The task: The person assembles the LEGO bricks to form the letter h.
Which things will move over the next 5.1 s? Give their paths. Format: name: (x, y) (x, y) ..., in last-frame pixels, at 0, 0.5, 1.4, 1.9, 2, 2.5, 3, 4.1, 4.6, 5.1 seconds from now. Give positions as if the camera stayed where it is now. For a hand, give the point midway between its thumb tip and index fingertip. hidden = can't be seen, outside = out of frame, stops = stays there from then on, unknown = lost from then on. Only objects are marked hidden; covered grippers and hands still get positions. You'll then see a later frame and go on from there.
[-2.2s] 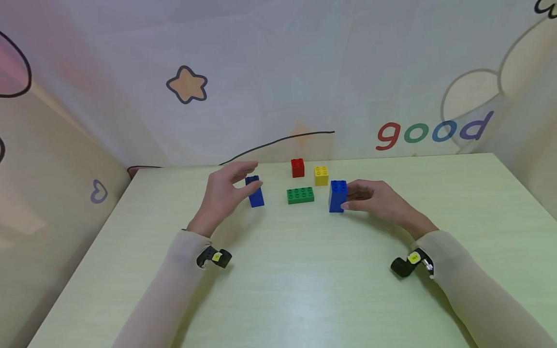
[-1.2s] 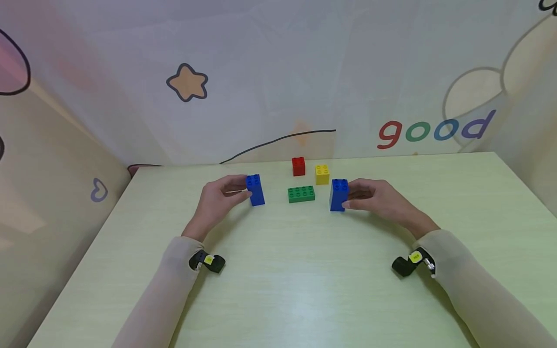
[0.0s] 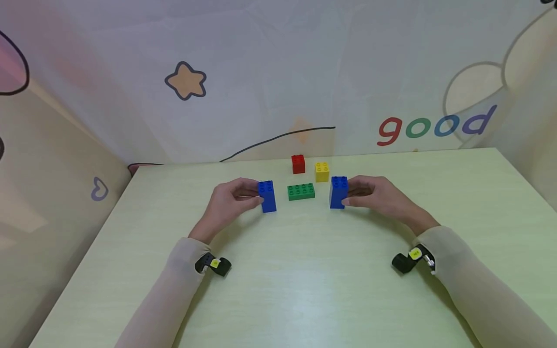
tall blue LEGO brick: (267, 196) (277, 200) (291, 200) (301, 200) (303, 199) (310, 197) (314, 195) stops
left hand: (265, 191) (274, 195) (287, 195) (297, 194) (299, 195) (305, 192) (310, 190) (290, 183) (294, 185) (295, 188)

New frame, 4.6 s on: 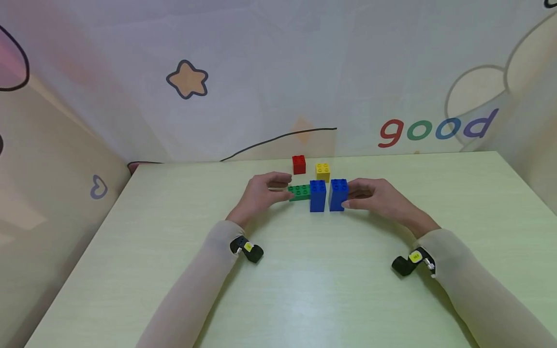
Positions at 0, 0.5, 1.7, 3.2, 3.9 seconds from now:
flat green LEGO brick: (300, 192) (301, 193) (302, 172) (329, 180) (333, 180)
left hand: (294, 185) (296, 189) (293, 172) (315, 179) (317, 179)

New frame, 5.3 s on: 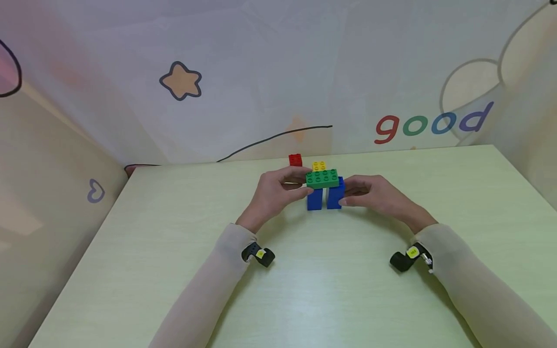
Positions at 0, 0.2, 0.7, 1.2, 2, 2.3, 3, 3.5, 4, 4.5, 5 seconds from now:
left hand: (312, 180) (312, 180) (312, 181) (311, 181) (311, 181) (311, 181) (311, 181) (311, 182) (310, 182) (310, 184) (300, 172)
right hand: (338, 193) (339, 190) (336, 173) (335, 176) (335, 176) (335, 176) (334, 179) (333, 180) (333, 180) (335, 182) (338, 181)

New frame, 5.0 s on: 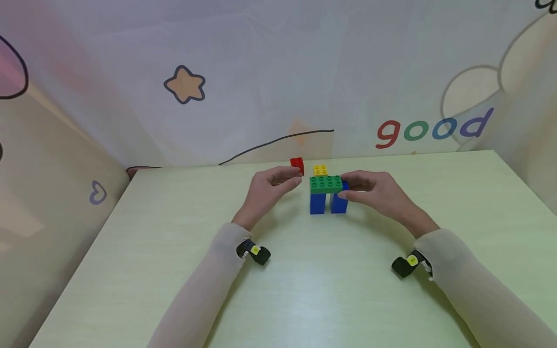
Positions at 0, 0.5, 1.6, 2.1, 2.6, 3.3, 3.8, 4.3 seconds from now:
yellow square LEGO brick: (320, 170) (320, 170) (320, 171) (319, 170) (315, 166) (312, 162) (315, 165) (320, 173)
left hand: (302, 176) (310, 168) (317, 170) (317, 170) (312, 164) (307, 158) (310, 161) (315, 168)

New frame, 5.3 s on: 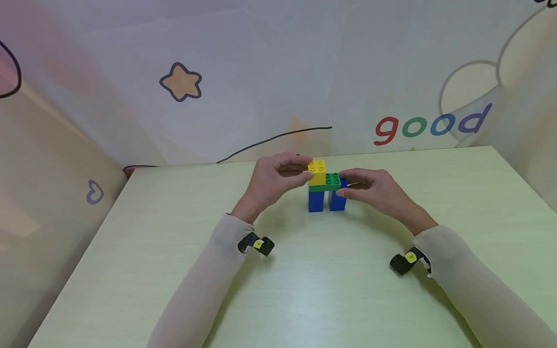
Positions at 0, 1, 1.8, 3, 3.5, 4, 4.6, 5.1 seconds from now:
left hand: (312, 169) (313, 169) (312, 170) (298, 156) (293, 154) (294, 155) (294, 161) (293, 162)

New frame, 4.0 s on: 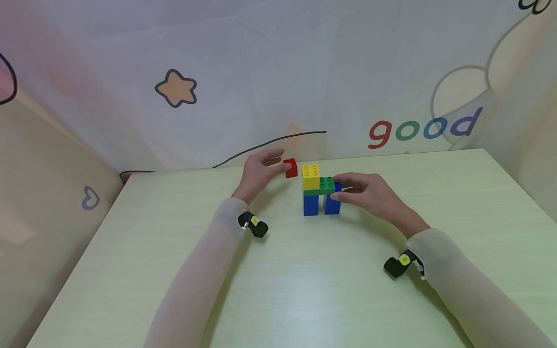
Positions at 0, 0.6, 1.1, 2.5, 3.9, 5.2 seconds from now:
red square LEGO brick: (291, 168) (291, 168) (291, 168) (289, 164) (294, 158) (310, 162)
left hand: (289, 159) (289, 164) (289, 165) (286, 162) (289, 155) (303, 158)

